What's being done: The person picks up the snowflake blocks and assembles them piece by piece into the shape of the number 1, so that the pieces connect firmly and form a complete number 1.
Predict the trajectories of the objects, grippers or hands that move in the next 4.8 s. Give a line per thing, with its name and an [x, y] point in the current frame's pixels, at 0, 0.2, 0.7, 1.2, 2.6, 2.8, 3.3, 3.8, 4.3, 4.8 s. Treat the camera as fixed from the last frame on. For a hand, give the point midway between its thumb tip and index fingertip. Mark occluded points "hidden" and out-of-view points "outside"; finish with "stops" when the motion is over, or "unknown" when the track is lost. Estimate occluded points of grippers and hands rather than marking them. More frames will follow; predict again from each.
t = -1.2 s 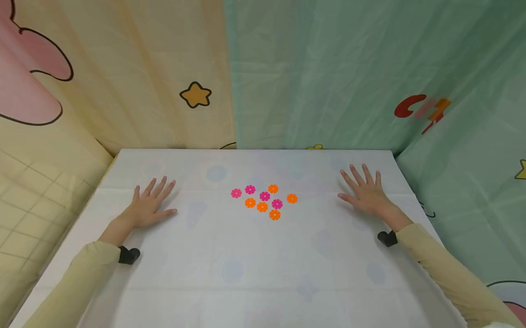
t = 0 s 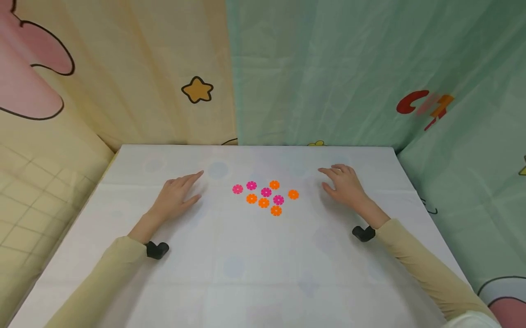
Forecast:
pink snowflake block: [238, 189] [238, 189] [238, 189] [238, 189] [238, 188] [238, 188] [237, 188] [238, 188] [242, 185] [251, 183]
orange snowflake block: [293, 194] [293, 194] [293, 194] [293, 194] [293, 194] [293, 193] [292, 193] [294, 193] [293, 193] [286, 182]
left hand: [198, 184] [204, 183] [218, 188] [229, 188] [236, 190] [236, 190] [236, 190] [236, 189] [239, 185] [248, 184]
right hand: [320, 178] [315, 179] [302, 186] [293, 192] [291, 196] [291, 195] [292, 195] [292, 196] [292, 191] [284, 181]

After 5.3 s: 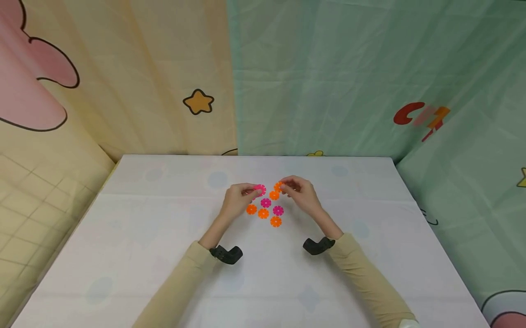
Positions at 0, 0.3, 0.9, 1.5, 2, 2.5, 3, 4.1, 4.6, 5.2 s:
pink snowflake block: [261, 190] [262, 189] [259, 186] [263, 188] [265, 188] [267, 189] [264, 190] [245, 189] [246, 193] [247, 198]
orange snowflake block: [279, 187] [276, 184] [269, 182] [269, 182] [271, 183] [273, 183] [270, 183] [249, 184] [249, 190] [254, 191]
left hand: [258, 190] [260, 189] [256, 186] [261, 187] [263, 186] [264, 187] [264, 186] [248, 189] [248, 193] [252, 194]
right hand: [279, 185] [277, 182] [269, 181] [272, 183] [272, 183] [274, 184] [274, 180] [277, 187] [279, 196] [278, 208]

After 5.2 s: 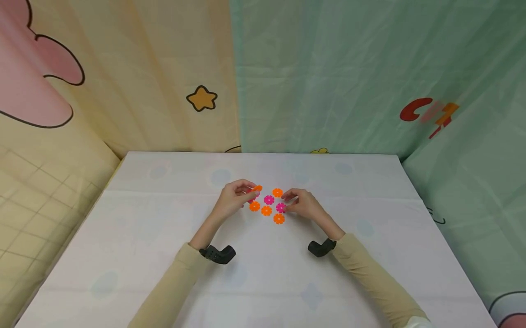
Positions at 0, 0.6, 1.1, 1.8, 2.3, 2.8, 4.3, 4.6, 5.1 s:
orange snowflake block: [257, 189] [258, 187] [259, 186] [261, 187] [260, 188] [262, 191] [269, 190] stops
magenta snowflake block: [281, 208] [281, 208] [282, 207] [284, 199] [283, 190] [278, 183] stops
left hand: [255, 191] [257, 190] [257, 191] [259, 191] [257, 194] [260, 196] [266, 195] stops
right hand: [281, 205] [279, 208] [281, 207] [281, 197] [281, 189] [277, 183] [273, 183] stops

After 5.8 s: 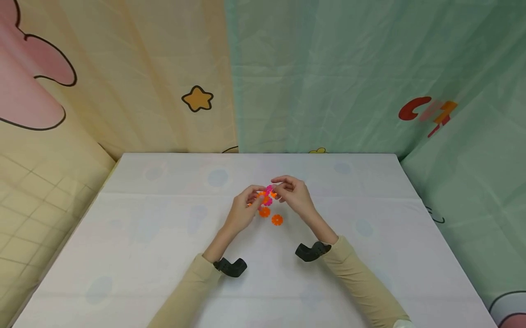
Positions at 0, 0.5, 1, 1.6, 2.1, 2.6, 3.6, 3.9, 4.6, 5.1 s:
pink snowflake block: hidden hidden hidden hidden [237, 209] [239, 209] [238, 211] [240, 213] [247, 214] hidden
orange snowflake block: [264, 196] [254, 196] [248, 196] [242, 197] [240, 202] hidden hidden hidden hidden hidden
magenta snowflake block: [269, 190] [255, 187] [253, 188] [244, 187] [243, 190] [244, 192] [244, 193] [245, 193] [254, 194] [259, 194]
orange snowflake block: [277, 220] [277, 220] [277, 220] [277, 220] [277, 220] [277, 220] [277, 221] [275, 211] [268, 189] [266, 186]
left hand: [263, 194] [251, 192] [251, 192] [242, 191] [240, 193] [242, 195] [242, 197] [245, 198] [253, 199] [257, 199]
right hand: [272, 185] [278, 191] [277, 203] [276, 217] [275, 220] [275, 222] [276, 219] [274, 210] [266, 188] [265, 184]

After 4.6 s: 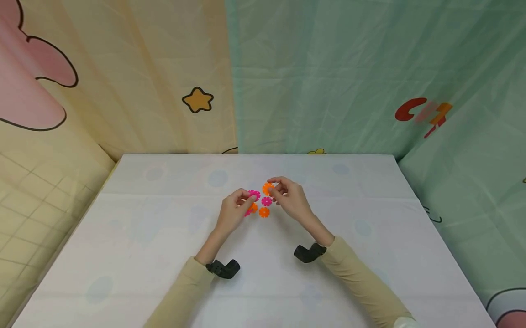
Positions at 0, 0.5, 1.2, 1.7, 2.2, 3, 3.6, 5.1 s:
orange snowflake block: hidden hidden [251, 193] [251, 194] [245, 190] [230, 190] hidden hidden
magenta snowflake block: [254, 194] [259, 193] [259, 188] [260, 188] [253, 187] [237, 186] [235, 187] [242, 191]
orange snowflake block: [268, 189] [266, 185] [267, 181] [268, 182] [261, 184] [244, 182] [242, 181] [247, 182]
left hand: [253, 199] [257, 198] [259, 191] [259, 192] [257, 188] [242, 186] [238, 185] [245, 186]
right hand: [266, 187] [264, 184] [265, 180] [266, 181] [262, 180] [262, 185] [253, 189] [256, 193]

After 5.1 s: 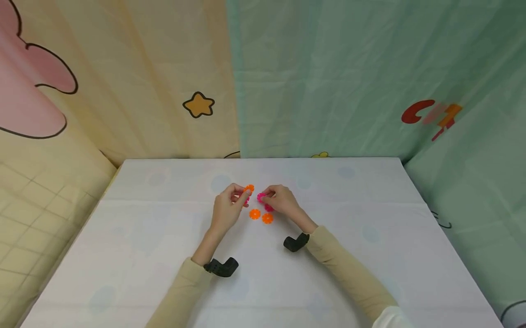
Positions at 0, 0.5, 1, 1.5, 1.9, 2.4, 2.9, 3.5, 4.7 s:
magenta snowflake block: [245, 198] [248, 201] [253, 206] [256, 206] [255, 205] hidden hidden [249, 204] hidden
orange snowflake block: [249, 189] [252, 191] [255, 195] [259, 196] [261, 196] [264, 194] [261, 195] [255, 198] [246, 198]
magenta snowflake block: [262, 197] [269, 191] [271, 189] [267, 188] [266, 187] [269, 187] [268, 189] [265, 193] [253, 192]
left hand: [247, 193] [251, 194] [254, 200] [257, 202] [258, 200] [261, 199] [260, 199] [259, 197] [252, 196]
right hand: [259, 199] [267, 191] [270, 187] [266, 186] [265, 186] [268, 187] [266, 188] [267, 188] [278, 195]

